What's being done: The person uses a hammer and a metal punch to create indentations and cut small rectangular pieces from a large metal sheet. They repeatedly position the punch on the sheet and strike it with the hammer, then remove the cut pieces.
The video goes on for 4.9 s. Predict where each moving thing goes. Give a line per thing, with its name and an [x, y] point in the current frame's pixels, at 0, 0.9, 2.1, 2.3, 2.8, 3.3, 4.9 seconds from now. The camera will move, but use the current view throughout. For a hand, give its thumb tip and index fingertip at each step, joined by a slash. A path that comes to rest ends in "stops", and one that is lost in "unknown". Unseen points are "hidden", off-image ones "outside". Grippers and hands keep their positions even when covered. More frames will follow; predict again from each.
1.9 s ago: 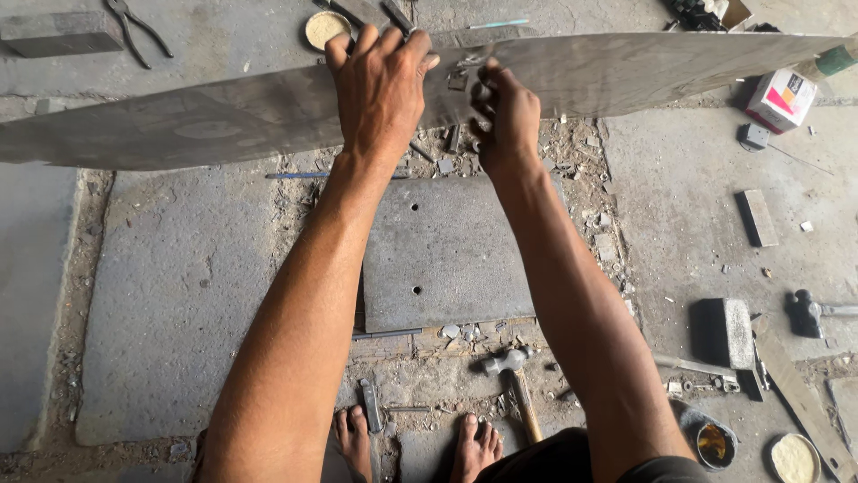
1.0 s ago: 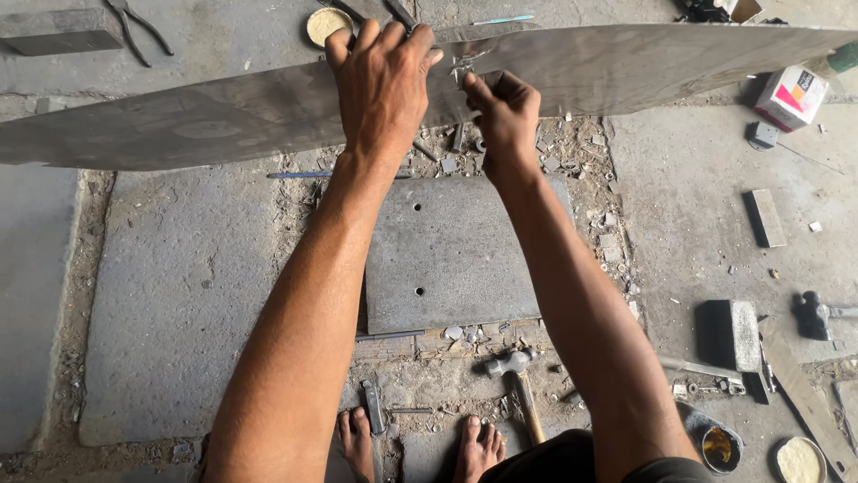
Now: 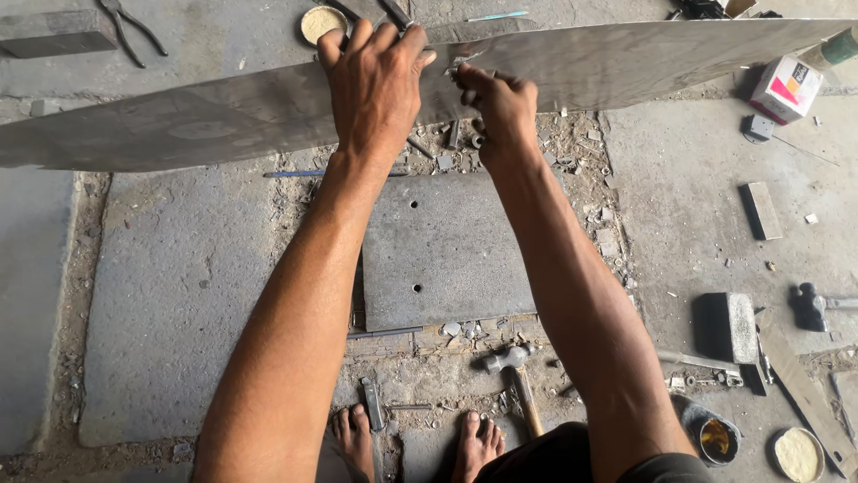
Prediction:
large metal sheet: [429, 83] [427, 93] [310, 141] [401, 249] [395, 269] [391, 277] [408, 201]
wooden-handled ball-peen hammer: [520, 385] [520, 385] [520, 385] [520, 385] [536, 364] [485, 316] [598, 453]
left hand: [430, 50]/[417, 43] [430, 55]/[414, 51] [407, 141]/[402, 157] [446, 301]/[460, 285] [440, 365]/[455, 353] [445, 374]/[458, 360] [490, 204]/[514, 171]
right hand: [463, 73]/[462, 85] [460, 82]/[461, 95] [557, 269]/[563, 262] [579, 401]/[590, 388] [558, 467]/[562, 446] [518, 396]/[526, 370] outside

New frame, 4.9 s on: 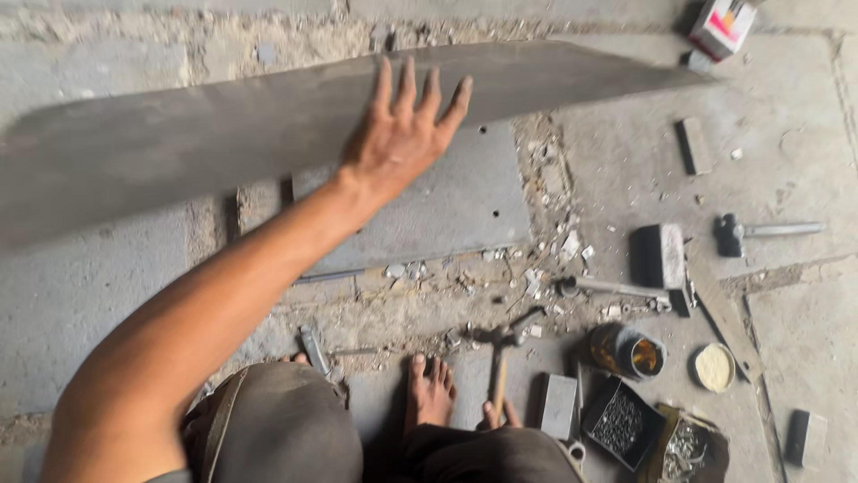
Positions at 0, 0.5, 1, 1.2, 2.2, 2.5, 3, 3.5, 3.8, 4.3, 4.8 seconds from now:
large metal sheet: [328, 121] [379, 111] [448, 98] [373, 83] [341, 160] [341, 165] [345, 170] [344, 170] [350, 173] stops
wooden-handled ball-peen hammer: [501, 370] [501, 393] [505, 390] [501, 383] [419, 226] [419, 220] [415, 211] [406, 202] [404, 215] [407, 223] [408, 223]
right hand: [479, 402]/[485, 395] [410, 387]/[414, 379] [478, 403]/[485, 396] [487, 400]/[496, 393] [434, 267]/[445, 247] [436, 263]/[448, 246] [432, 249]/[441, 236] [422, 245]/[429, 231] [421, 255]/[429, 241] [421, 267]/[432, 248] [423, 275]/[435, 251]

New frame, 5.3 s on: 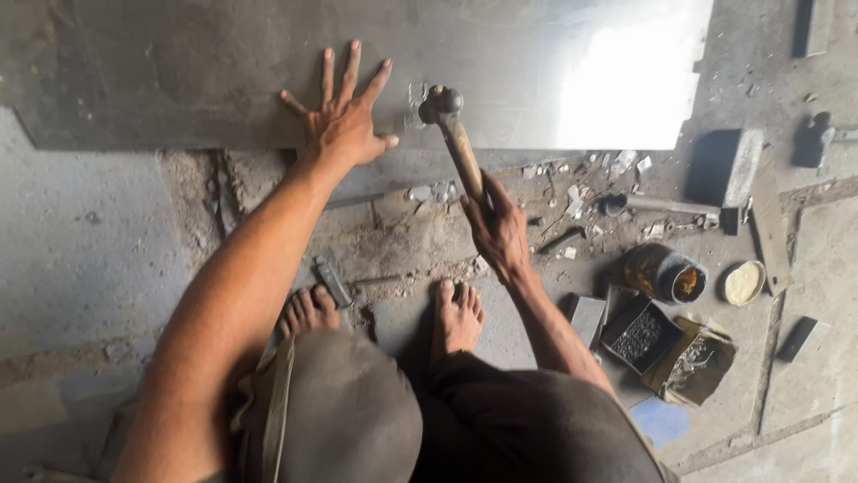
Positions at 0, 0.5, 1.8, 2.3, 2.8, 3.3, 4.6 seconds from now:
large metal sheet: [355, 56] [357, 70] [361, 60] [353, 60] [366, 58] [369, 68] [354, 60]
wooden-handled ball-peen hammer: [457, 145] [453, 149] [445, 150] [438, 133] [449, 130] [460, 128] [442, 157]
left hand: [396, 150]/[389, 65] [396, 151]/[388, 67] [269, 150]/[351, 129] [266, 144]/[349, 125] [274, 153]/[352, 130] [279, 163]/[354, 141] [269, 161]/[344, 135]
right hand: [468, 203]/[483, 175] [464, 193]/[477, 166] [457, 199]/[466, 177] [454, 187]/[464, 158] [460, 179]/[469, 152] [470, 173]/[481, 148] [456, 203]/[465, 178]

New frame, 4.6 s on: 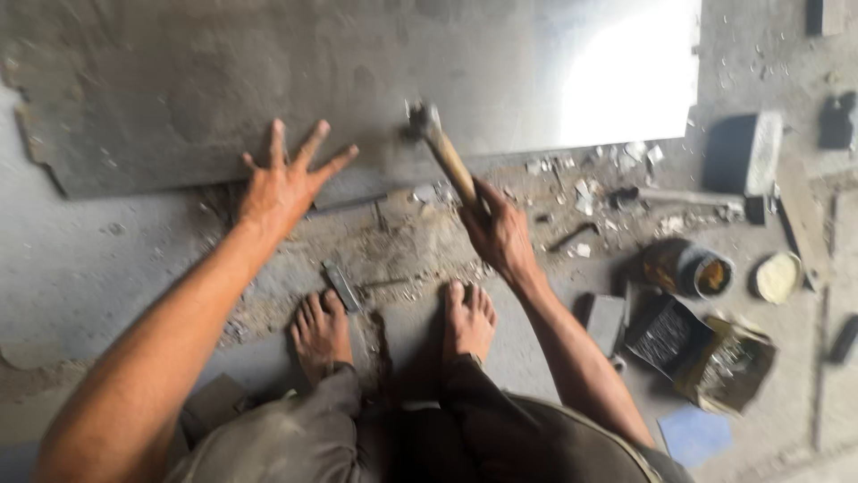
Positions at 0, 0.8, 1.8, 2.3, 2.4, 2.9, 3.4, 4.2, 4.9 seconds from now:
large metal sheet: [355, 70] [355, 51] outside outside outside outside [336, 11] [335, 21] [354, 15]
wooden-handled ball-peen hammer: [446, 158] [460, 179] [499, 345] [499, 345] [499, 345] [501, 245] [447, 143] [414, 133] [428, 94]
left hand: [280, 172]/[350, 142] [279, 175]/[350, 146] [376, 118]/[395, 80] [640, 162]/[721, 110] [517, 241]/[552, 233] [388, 134]/[378, 55] [387, 139]/[374, 47] [391, 146]/[378, 54] [394, 146]/[367, 43]
right hand: [461, 203]/[470, 177] [473, 227]/[482, 204] unknown

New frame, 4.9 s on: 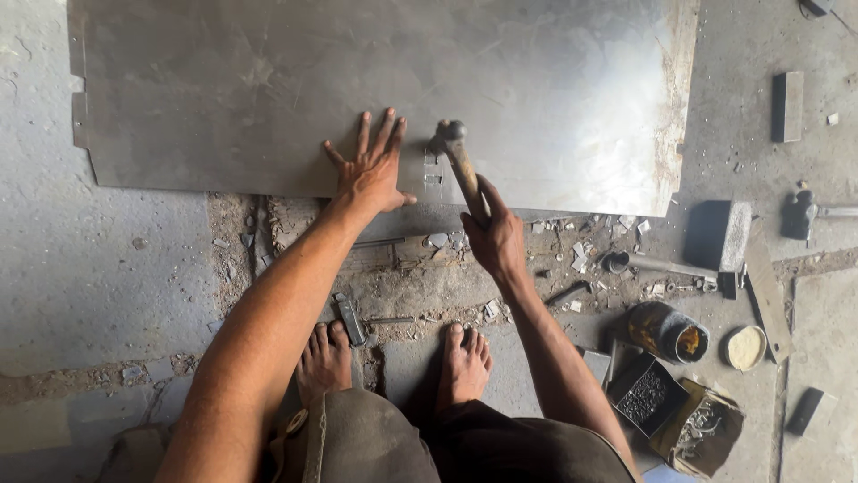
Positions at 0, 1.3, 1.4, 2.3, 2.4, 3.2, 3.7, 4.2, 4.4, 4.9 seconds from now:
large metal sheet: [382, 87] [412, 90] [447, 95] [364, 117] [364, 117] [364, 117] [364, 117] [364, 117] [359, 94] [355, 100]
wooden-handled ball-peen hammer: [463, 170] [517, 325] [517, 325] [517, 325] [517, 325] [512, 307] [505, 316] [406, 192] [481, 254] [495, 274]
thin metal punch: [391, 321] [391, 321] [391, 321] [405, 326] [406, 329] [331, 156] [338, 159] [311, 159] [265, 202] [254, 201]
left hand: [414, 205]/[397, 115] [143, 25]/outside outside [387, 325]/[395, 310] [390, 339]/[397, 319] [329, 153]/[332, 147] [338, 152]/[342, 150] [315, 154]/[320, 155] [277, 196]/[283, 199] [283, 193]/[279, 202]
right hand: [464, 211]/[478, 170] [541, 274]/[559, 264] [466, 280]/[462, 280] [415, 331]/[414, 318] [417, 339]/[417, 324] [509, 347]/[527, 323] [493, 358]/[510, 321] [435, 253]/[444, 214] [456, 282]/[472, 258] [460, 284]/[462, 278]

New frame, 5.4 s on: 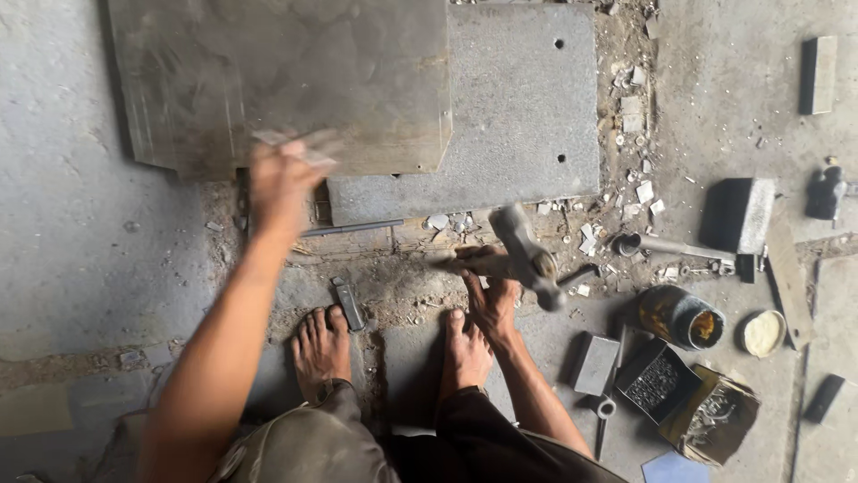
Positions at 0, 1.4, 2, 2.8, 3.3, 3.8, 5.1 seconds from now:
large metal sheet: [282, 78] [282, 78] [282, 78] [282, 78] [284, 54] [155, 101] [293, 90]
wooden-handled ball-peen hammer: [503, 263] [520, 173] [572, 172] [528, 186] [536, 289] [536, 289] [528, 240]
thin metal punch: [284, 142] [414, 105] [430, 79] [337, 140] [273, 207] hidden [428, 155]
left hand: [293, 147]/[294, 142] [419, 108]/[423, 115] [430, 86]/[433, 87] [347, 140]/[343, 166] [295, 191]/[296, 208] [280, 266]/[272, 268] [423, 155]/[431, 153]
right hand: [461, 271]/[464, 266] [519, 246]/[530, 230] [554, 243]/[560, 229] [519, 239]/[511, 234] [494, 178]/[499, 164] [347, 317]/[335, 328] [499, 289]/[506, 266]

